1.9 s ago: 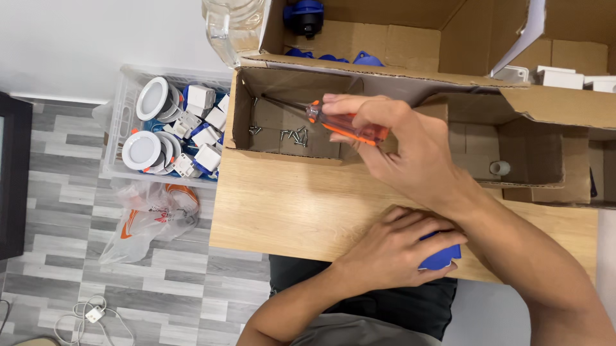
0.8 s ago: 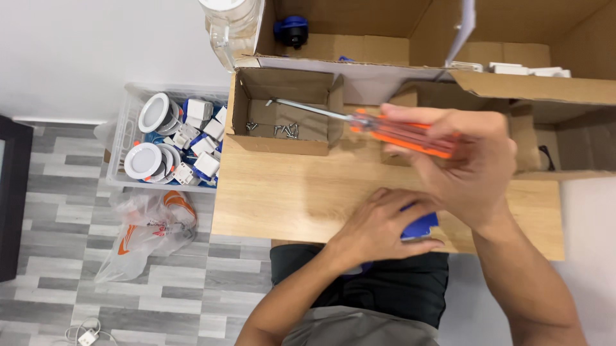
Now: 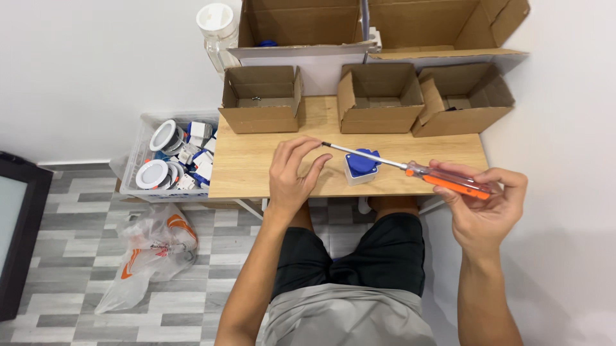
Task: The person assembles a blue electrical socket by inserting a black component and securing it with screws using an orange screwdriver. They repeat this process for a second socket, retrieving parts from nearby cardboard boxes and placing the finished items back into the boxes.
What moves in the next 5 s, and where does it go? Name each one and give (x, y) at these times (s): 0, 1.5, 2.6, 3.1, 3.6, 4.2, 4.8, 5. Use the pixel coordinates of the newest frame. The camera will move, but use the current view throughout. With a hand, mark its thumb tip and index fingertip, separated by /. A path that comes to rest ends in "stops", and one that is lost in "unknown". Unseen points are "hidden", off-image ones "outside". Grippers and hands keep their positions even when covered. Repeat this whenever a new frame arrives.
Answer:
orange-handled screwdriver: (412, 169) (409, 184) (333, 168) (338, 107) (358, 101) (368, 91) (373, 88) (370, 101)
blue socket with white base: (362, 164) (362, 164) (362, 164) (368, 152) stops
small silver screw: hidden (318, 180) (357, 185) (360, 125) (365, 121) (367, 122) (373, 117) (372, 120)
left hand: (329, 154)/(319, 142) (318, 186)/(317, 184) (332, 187)/(316, 139) (349, 128)/(326, 76) (373, 119)/(361, 67) (385, 112)/(375, 51) (367, 74)/(360, 83) (327, 86)/(363, 105)
right hand: (439, 189)/(480, 182) (445, 195)/(471, 187) (366, 185)/(366, 135) (361, 169)/(365, 133) stops

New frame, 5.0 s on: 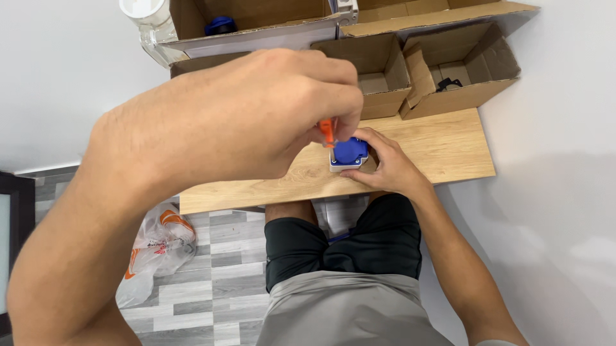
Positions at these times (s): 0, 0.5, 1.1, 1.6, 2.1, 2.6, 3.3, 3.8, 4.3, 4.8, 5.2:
orange-handled screwdriver: (328, 137) (326, 125) (333, 135) (332, 128) (332, 141) (330, 147) (336, 123) (332, 142) (331, 134) (330, 148) (326, 145)
left hand: (270, 122)/(319, 143) (363, 86)/(308, 60) (279, 124)/(325, 140) (363, 87)/(327, 72) (288, 122)/(327, 139) (366, 107)/(328, 76) (362, 130)/(336, 89) (285, 126)/(326, 137) (358, 103)/(314, 84) (279, 141)/(337, 149) (349, 110)/(317, 92)

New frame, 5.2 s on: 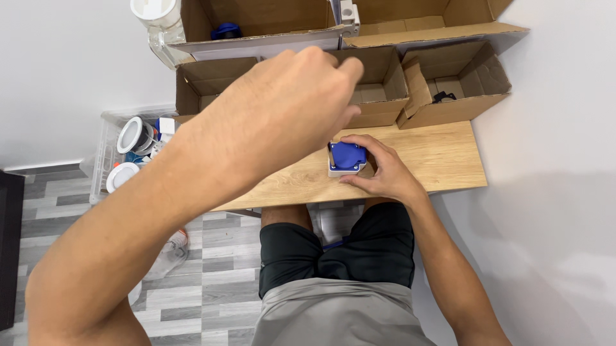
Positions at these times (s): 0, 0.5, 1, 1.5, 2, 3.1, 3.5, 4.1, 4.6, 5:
orange-handled screwdriver: (330, 147) (334, 138) (336, 137) (334, 123) (336, 127) (349, 120) (342, 117) (321, 94) (290, 124) (283, 143)
left hand: (353, 115)/(323, 96) (303, 132)/(342, 131) (334, 117)/(332, 120) (354, 136)/(329, 107) (327, 126)/(323, 130) (343, 79)/(377, 105) (331, 68)/(370, 108) (297, 96)/(353, 87) (318, 137)/(318, 113) (305, 154)/(303, 138)

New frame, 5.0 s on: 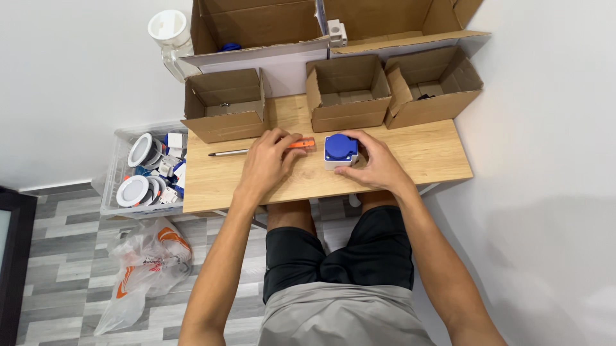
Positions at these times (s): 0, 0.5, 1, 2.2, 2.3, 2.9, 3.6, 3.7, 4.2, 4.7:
orange-handled screwdriver: (284, 146) (286, 148) (270, 153) stops
blue socket with white base: (341, 150) (341, 151) (347, 153) (342, 155) (341, 154) (337, 154) (322, 149) (298, 145) (70, 117) (144, 191)
left hand: (303, 152)/(301, 138) (302, 154)/(304, 141) (354, 169)/(340, 132) (346, 165)/(336, 136) (349, 170)/(335, 138) (341, 176)/(320, 130) (330, 174)/(313, 142) (307, 169)/(286, 140) (58, 134)/(51, 120) (129, 192)/(132, 189)
right hand: (337, 172)/(338, 134) (338, 173)/(340, 136) (340, 167)/(348, 141) (344, 176)/(347, 133) (343, 181)/(349, 124) (349, 169)/(350, 133) (351, 176)/(353, 138) (347, 180)/(346, 144) (342, 185)/(334, 162) (340, 184)/(331, 164)

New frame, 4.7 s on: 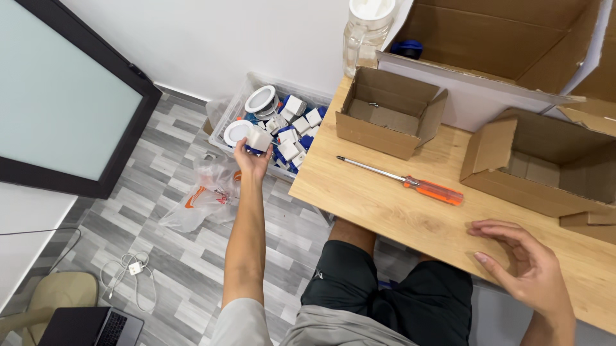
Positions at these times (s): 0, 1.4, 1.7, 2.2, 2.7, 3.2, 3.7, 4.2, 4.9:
blue socket front with black core: hidden hidden hidden hidden (497, 56) (504, 163) (489, 235) (485, 238) (483, 237)
left hand: (247, 138)/(248, 135) (502, 37)/outside (478, 82)/(428, 80) (509, 87)/(511, 86) (505, 64)/(499, 54) (509, 191)/(498, 142) (489, 256)/(490, 239) (484, 261)/(498, 234) (491, 266)/(493, 230)
right hand: (477, 259)/(481, 234) (481, 257)/(481, 238) (482, 257)/(487, 236) (487, 256)/(491, 238) (494, 254)/(498, 240) outside outside outside outside

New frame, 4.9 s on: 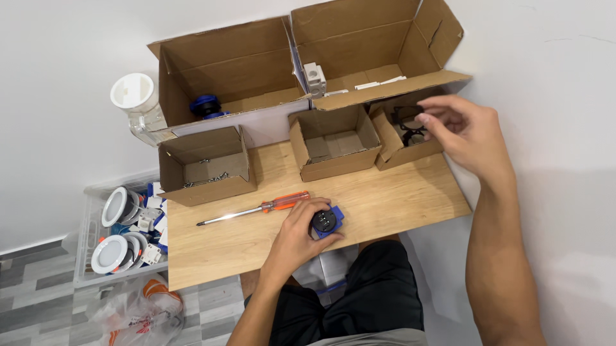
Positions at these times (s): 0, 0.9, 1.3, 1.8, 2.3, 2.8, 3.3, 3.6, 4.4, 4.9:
black rubber gasket: (409, 117) (341, 201) (331, 222) (329, 225) (328, 226) (329, 226) (329, 231) stops
left hand: (345, 238)/(328, 212) (336, 251)/(326, 206) (335, 237)/(316, 211) (318, 233)/(323, 229) (320, 238)/(322, 234) (321, 241)/(324, 239) (316, 246)/(317, 252) (326, 247)/(320, 246) (334, 254)/(317, 225) (314, 229)/(309, 222)
right hand: (422, 118)/(419, 106) (353, 204)/(349, 197) (341, 223)/(337, 221) (341, 232)/(337, 228) (339, 232)/(335, 228) (342, 233)/(339, 231) (347, 236)/(338, 233) (343, 242)/(335, 239) (335, 222)/(331, 213) (333, 223)/(330, 214)

